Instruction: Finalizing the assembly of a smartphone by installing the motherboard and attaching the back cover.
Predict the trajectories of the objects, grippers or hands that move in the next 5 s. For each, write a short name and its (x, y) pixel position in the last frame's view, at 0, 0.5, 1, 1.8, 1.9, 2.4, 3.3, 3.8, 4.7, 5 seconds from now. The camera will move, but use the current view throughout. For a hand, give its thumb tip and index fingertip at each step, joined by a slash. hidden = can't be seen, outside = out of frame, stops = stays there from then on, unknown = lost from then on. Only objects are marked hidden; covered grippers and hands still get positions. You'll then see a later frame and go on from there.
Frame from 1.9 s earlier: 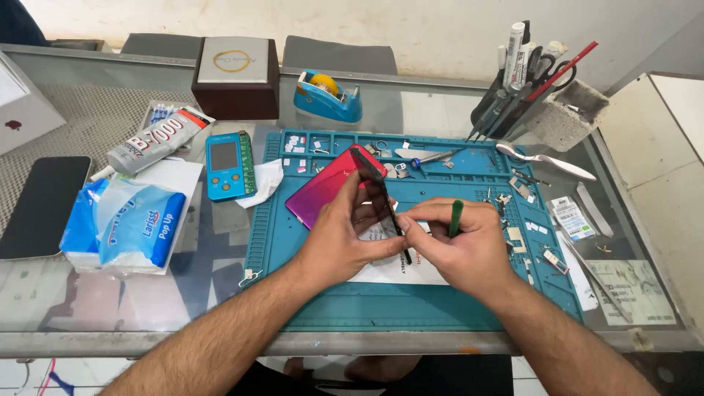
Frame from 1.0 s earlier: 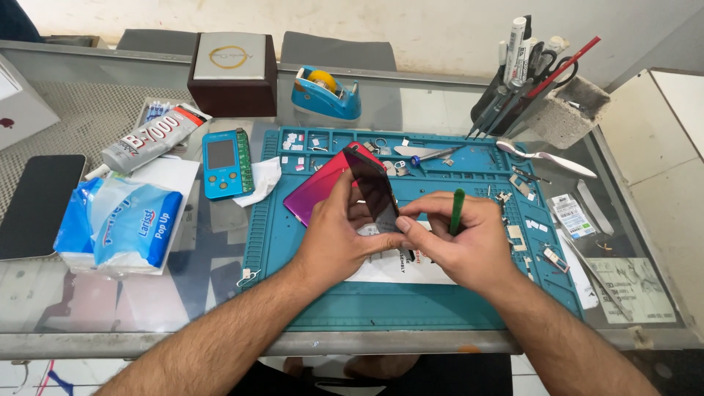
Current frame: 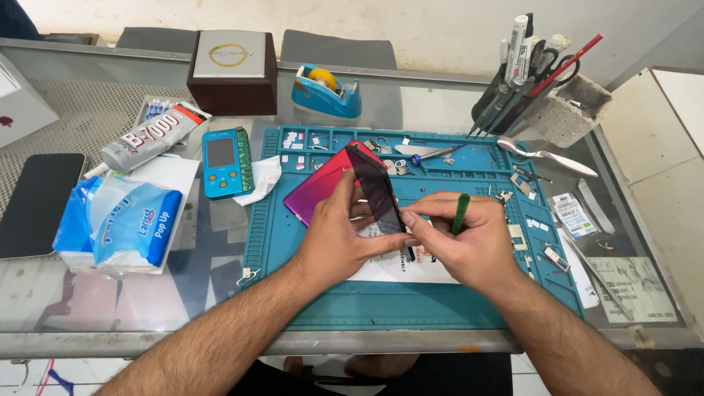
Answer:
opened phone body with exposed battery: (382, 201) (382, 201) (357, 216) (351, 215) (352, 218) (356, 225) (357, 250) (387, 250) (397, 253) (397, 253)
red-purple phone back cover: (327, 185) (327, 185) (327, 185) (327, 185) (327, 185) (327, 185) (327, 185) (327, 185) (356, 182) (356, 166)
thin green tool: (460, 215) (458, 217) (475, 183) (499, 124) (477, 125) (450, 151) (478, 158) stops
left hand: (413, 243)/(376, 171) (413, 243)/(378, 171) (365, 205)/(392, 217) (343, 160)/(390, 192) (349, 172)/(392, 205) (341, 195)/(393, 201) (376, 234)/(382, 220) (423, 248)/(401, 200) (361, 210)/(339, 160) (362, 195)/(337, 150)
right hand: (410, 215)/(402, 216) (414, 217)/(404, 216) (453, 198)/(434, 204) (491, 141)/(471, 145) (497, 139)/(470, 141) (477, 156)/(467, 148) (566, 217)/(548, 218) (566, 282)/(554, 271) (535, 242)/(529, 231) (478, 210)/(469, 200)

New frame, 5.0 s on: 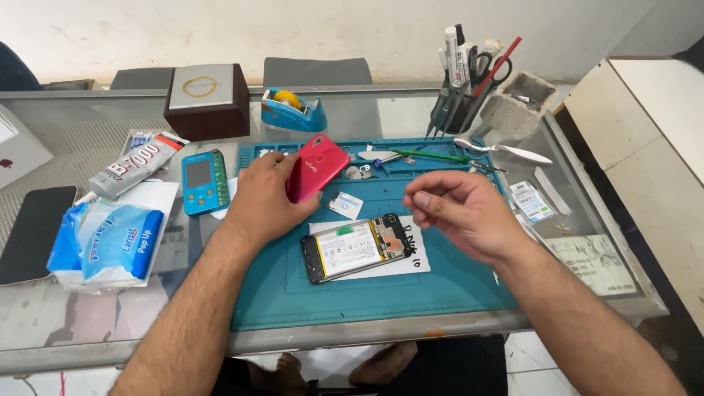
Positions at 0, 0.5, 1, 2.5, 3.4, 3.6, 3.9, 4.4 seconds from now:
red-purple phone back cover: (313, 172) (318, 174) (326, 179) (348, 198) (349, 176) (347, 175) (341, 164) (284, 123)
left hand: (322, 197)/(298, 159) (317, 167)/(335, 168) (323, 161)/(347, 179) (362, 205)/(359, 206) (340, 195)/(341, 163) (337, 198)/(339, 162) (332, 186)/(323, 157) (276, 150)/(258, 125)
right hand: (418, 199)/(408, 190) (421, 205)/(410, 195) (421, 215)/(415, 204) (380, 219)/(375, 205) (517, 236)/(508, 226) (519, 259)/(512, 245) (528, 253)/(518, 243) (382, 275)/(375, 218)

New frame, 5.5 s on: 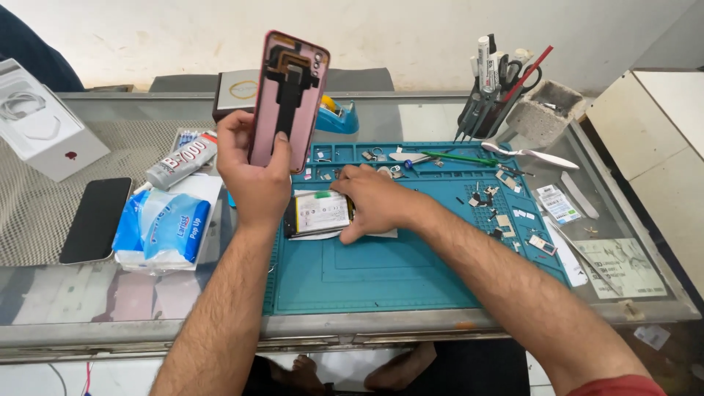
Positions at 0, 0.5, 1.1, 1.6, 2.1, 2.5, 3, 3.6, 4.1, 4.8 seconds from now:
red-purple phone back cover: (289, 102) (400, 155) (396, 200) (409, 211) (409, 216) (418, 223) (420, 225) (428, 231) (411, 208) (388, 204)
white labelled paper packet: (348, 223) (363, 194) stops
left hand: (280, 133)/(253, 116) (385, 185)/(369, 171) (396, 225)/(402, 189) (423, 254)/(412, 197) (426, 267)/(401, 158) (435, 277)/(434, 184) (434, 282)/(438, 187) (436, 290)/(445, 198) (424, 256)/(431, 197) (383, 209)/(398, 223)
right hand: (341, 243)/(334, 187) (416, 194)/(415, 163) (416, 202)/(418, 184) (416, 206)/(411, 193) (420, 212)/(414, 198) (426, 210)/(425, 200) (429, 210)/(427, 204) (432, 207)/(440, 204) (440, 203)/(438, 195) (576, 231)/(573, 228)

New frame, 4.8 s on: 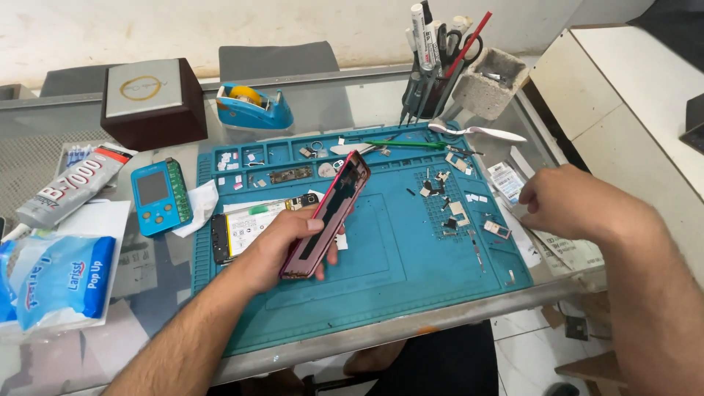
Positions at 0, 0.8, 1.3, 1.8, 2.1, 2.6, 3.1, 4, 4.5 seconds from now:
red-purple phone back cover: (327, 215) (349, 259) stops
metal tweezers: (549, 247) (406, 270) (395, 261) (395, 258) (395, 258) (400, 253) stops
left hand: (319, 224)/(342, 232) (351, 253)/(344, 286) (353, 254)/(334, 288) (355, 257)/(333, 287) (355, 258)/(335, 288) (353, 256)/(345, 280) (355, 257)/(331, 289) (349, 261)/(344, 278) (351, 261)/(344, 278)
right hand: (528, 214)/(525, 208) (408, 281)/(395, 258) (384, 270)/(372, 257) (382, 270)/(369, 256) (380, 267)/(371, 259) (392, 261)/(385, 252) (387, 263)/(378, 251) (386, 260)/(385, 257) (384, 263)/(384, 259)

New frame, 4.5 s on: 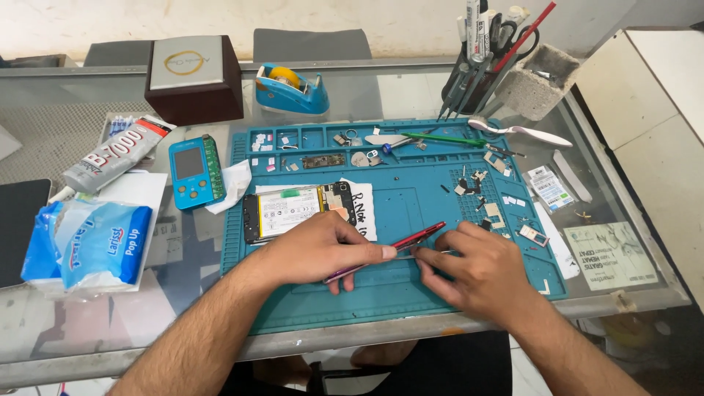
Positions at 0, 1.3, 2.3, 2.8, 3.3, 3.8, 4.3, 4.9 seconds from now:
metal tweezers: (433, 253) (446, 244) (444, 245) (446, 245) (446, 265) (438, 267) (436, 265) (453, 245)
left hand: (389, 256)/(377, 273) (392, 253)/(370, 280) (394, 249)/(364, 280) (386, 255)/(380, 270) (389, 244)/(397, 254) (388, 255)/(406, 242) (387, 259)/(406, 244) (382, 260)/(401, 233)
right hand: (418, 261)/(417, 257) (435, 256)/(430, 243) (434, 257)/(426, 239) (437, 254)/(432, 246) (433, 268)/(432, 249) (417, 254)/(425, 226) (410, 259)/(419, 228) (441, 247)/(437, 233)

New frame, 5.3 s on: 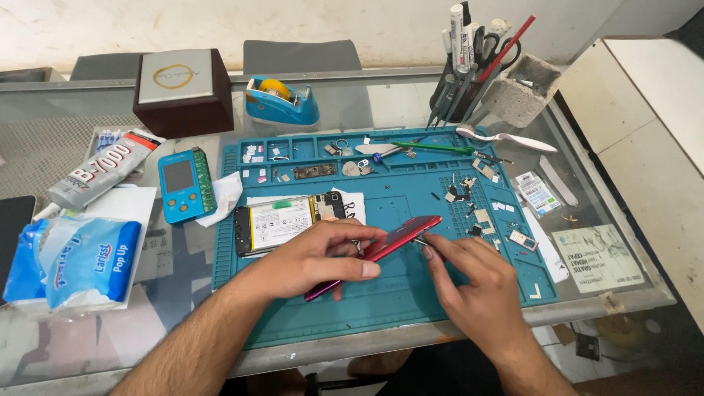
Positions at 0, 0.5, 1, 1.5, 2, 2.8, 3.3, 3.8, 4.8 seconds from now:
red-purple phone back cover: (374, 255) (375, 254) (374, 250) (371, 241) (363, 237) (358, 235) (361, 238) (363, 240) (357, 228)
metal tweezers: (442, 252) (440, 252) (433, 253) (498, 230) (563, 247) (565, 237) (549, 241) (547, 232) (549, 270)
left hand: (375, 270)/(393, 239) (376, 269)/(394, 239) (375, 264)/(393, 235) (373, 254)/(387, 222) (364, 250)/(386, 217) (359, 247)/(384, 218) (363, 250)/(387, 219) (364, 253)/(385, 218) (359, 233)/(380, 238)
right hand: (428, 251)/(423, 238) (427, 253)/(423, 240) (429, 258)/(424, 246) (507, 249)/(506, 231) (566, 254)/(564, 244) (545, 234)/(546, 223) (531, 245)/(533, 231) (536, 237)/(531, 230) (533, 270)/(530, 262)

